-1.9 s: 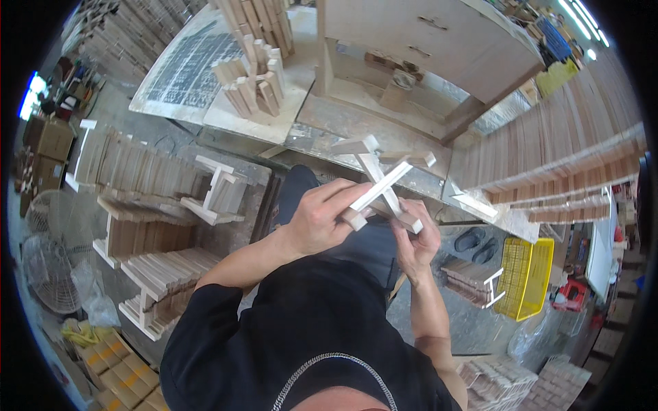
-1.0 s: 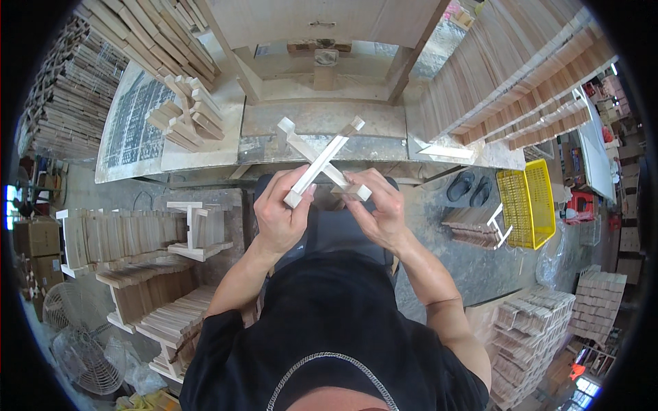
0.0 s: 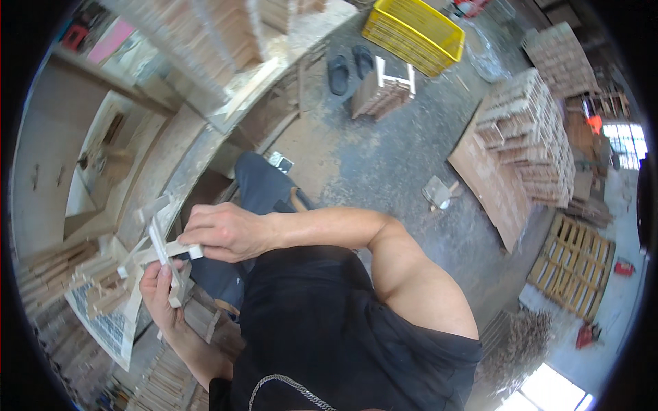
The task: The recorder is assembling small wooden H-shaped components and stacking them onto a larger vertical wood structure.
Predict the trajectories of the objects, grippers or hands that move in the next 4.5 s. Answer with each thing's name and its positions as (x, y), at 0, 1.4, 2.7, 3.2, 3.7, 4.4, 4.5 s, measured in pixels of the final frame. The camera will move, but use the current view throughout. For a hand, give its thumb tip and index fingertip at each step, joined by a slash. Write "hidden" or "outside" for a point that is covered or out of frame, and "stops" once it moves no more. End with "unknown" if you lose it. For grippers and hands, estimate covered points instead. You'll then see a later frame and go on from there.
wooden cross assembly of H-shaped pieces: (161, 250) (162, 262) (157, 277) (160, 267) (148, 290) (135, 291) (137, 281)
left hand: (163, 268)/(169, 263) (174, 275)/(173, 267) (177, 289)/(161, 273) (176, 282)/(157, 272) (154, 300)/(152, 288) (165, 339)/(146, 302) (172, 308)/(148, 299)
right hand: (202, 249)/(184, 240) (205, 252)/(180, 242) (195, 262)/(163, 258) (192, 245)/(163, 241) (175, 271)/(146, 276) (164, 271)/(144, 267) (164, 271)/(143, 265)

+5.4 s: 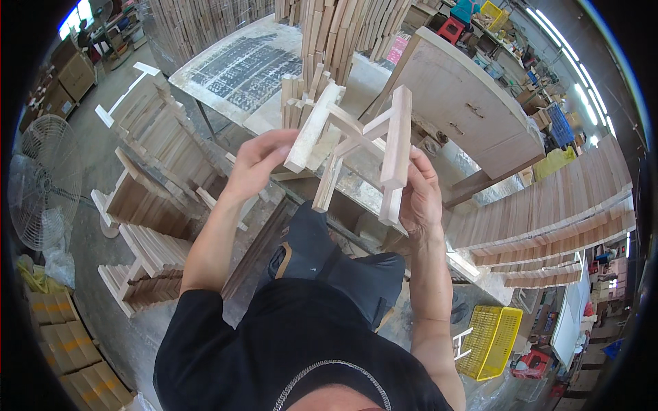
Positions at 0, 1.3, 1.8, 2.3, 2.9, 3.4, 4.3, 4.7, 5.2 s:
wooden cross assembly of H-shaped pieces: (357, 139) (318, 67) (312, 69) (312, 82) (311, 94) (307, 99) (310, 98) (312, 97) (304, 102)
left hand: (292, 152)/(298, 134) (302, 123)/(275, 103) (305, 129)/(284, 108) (300, 128)/(281, 106) (307, 135)/(282, 109) (311, 134)/(279, 111) (312, 130)/(283, 105) (309, 131)/(282, 110) (306, 132)/(280, 114)
right hand: (405, 159)/(400, 147) (353, 64)/(351, 61) (350, 63)/(347, 61) (347, 73)/(344, 72) (340, 86)/(344, 90) (333, 88)/(348, 98) (341, 87)/(345, 83) (340, 97)/(345, 83) (334, 100)/(344, 84)

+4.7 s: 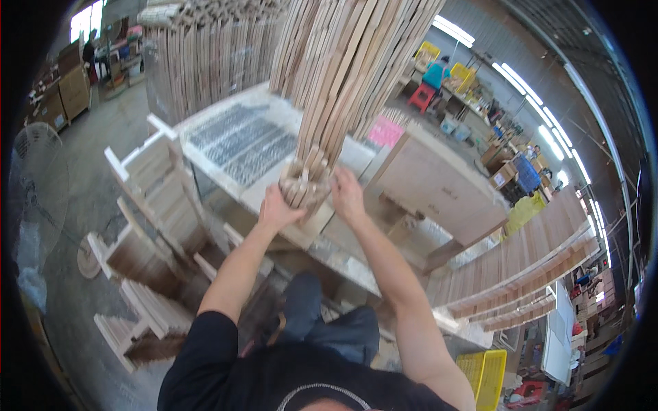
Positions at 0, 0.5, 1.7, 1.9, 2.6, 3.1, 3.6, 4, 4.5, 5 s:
wooden cross assembly of H-shaped pieces: (307, 180) (301, 184) (302, 200) (301, 200) (301, 185) (277, 164) (231, 63) (208, 14) hidden hidden
short bundle of nested wooden crosses: (305, 186) (299, 189) (298, 201) (298, 202) (298, 189) (276, 161) (240, 48) outside outside outside
left hand: (303, 211)/(279, 189) (301, 212)/(277, 193) (302, 223)/(276, 197) (302, 222)/(276, 198) (301, 222)/(279, 197) (282, 198)/(258, 171) (244, 102)/(220, 74) (208, 40)/(193, 18) outside outside
right hand: (333, 182)/(337, 168) (328, 185)/(337, 170) (301, 195)/(304, 193) (298, 197)/(303, 194) (300, 183)/(304, 177) (419, 48)/(431, 38) (367, 5)/(411, 4) (369, 5)/(411, 2) (370, 8)/(408, 7) (375, 8)/(408, 8)

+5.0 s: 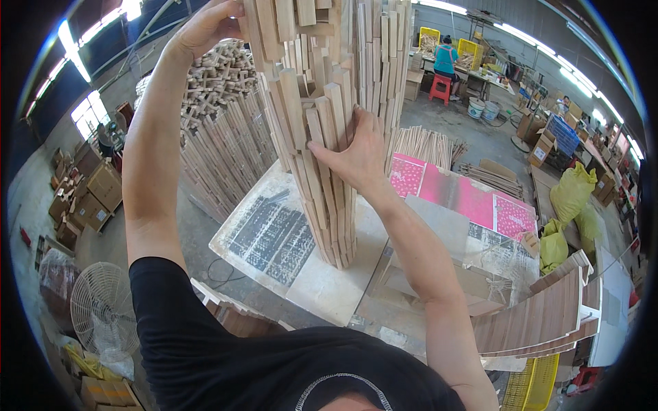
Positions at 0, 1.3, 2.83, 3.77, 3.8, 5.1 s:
short bundle of nested wooden crosses: (296, 29) (317, 49) (330, 62) (331, 30) (330, 30) (323, 25)
left hand: (231, 9)/(249, 9) (256, 29)/(283, 24) (271, 40)/(291, 36) (275, 47)/(303, 29) (275, 48)/(303, 30) (284, 39)/(293, 38)
right hand: (317, 145)/(358, 110) (319, 153)/(362, 115) (321, 153)/(363, 115) (333, 149)/(367, 115) (334, 149)/(369, 115) (336, 144)/(366, 108)

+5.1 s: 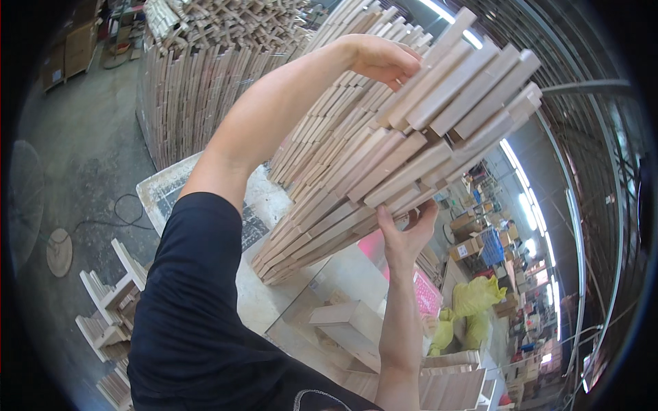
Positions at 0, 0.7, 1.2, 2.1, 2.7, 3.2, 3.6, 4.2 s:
left hand: (417, 74)/(421, 79) (409, 80)/(422, 78) (397, 120)/(387, 94) (392, 121)/(381, 102) (388, 106)/(380, 106) (458, 120)/(428, 29) (454, 126)/(428, 56) (464, 134)/(419, 58)

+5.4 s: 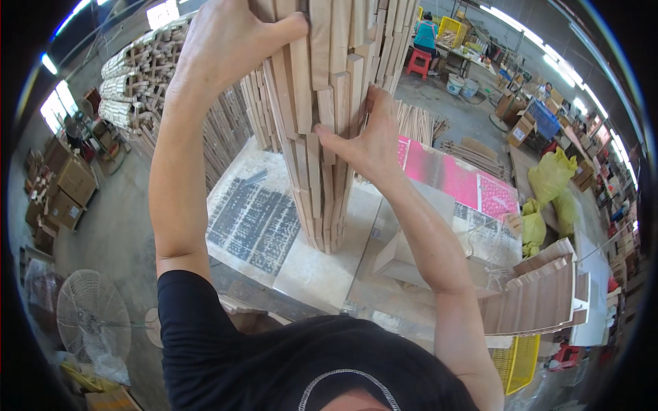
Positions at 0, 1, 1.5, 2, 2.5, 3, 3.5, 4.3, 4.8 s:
short bundle of nested wooden crosses: (319, 36) (332, 16) (363, 13) (359, 15) (344, 22) (311, 10) (317, 10) (319, 15) (327, 4)
left hand: (293, 15)/outside (349, 47)/(368, 31) outside outside outside outside outside (244, 15)/(283, 13) (241, 19)/(284, 16)

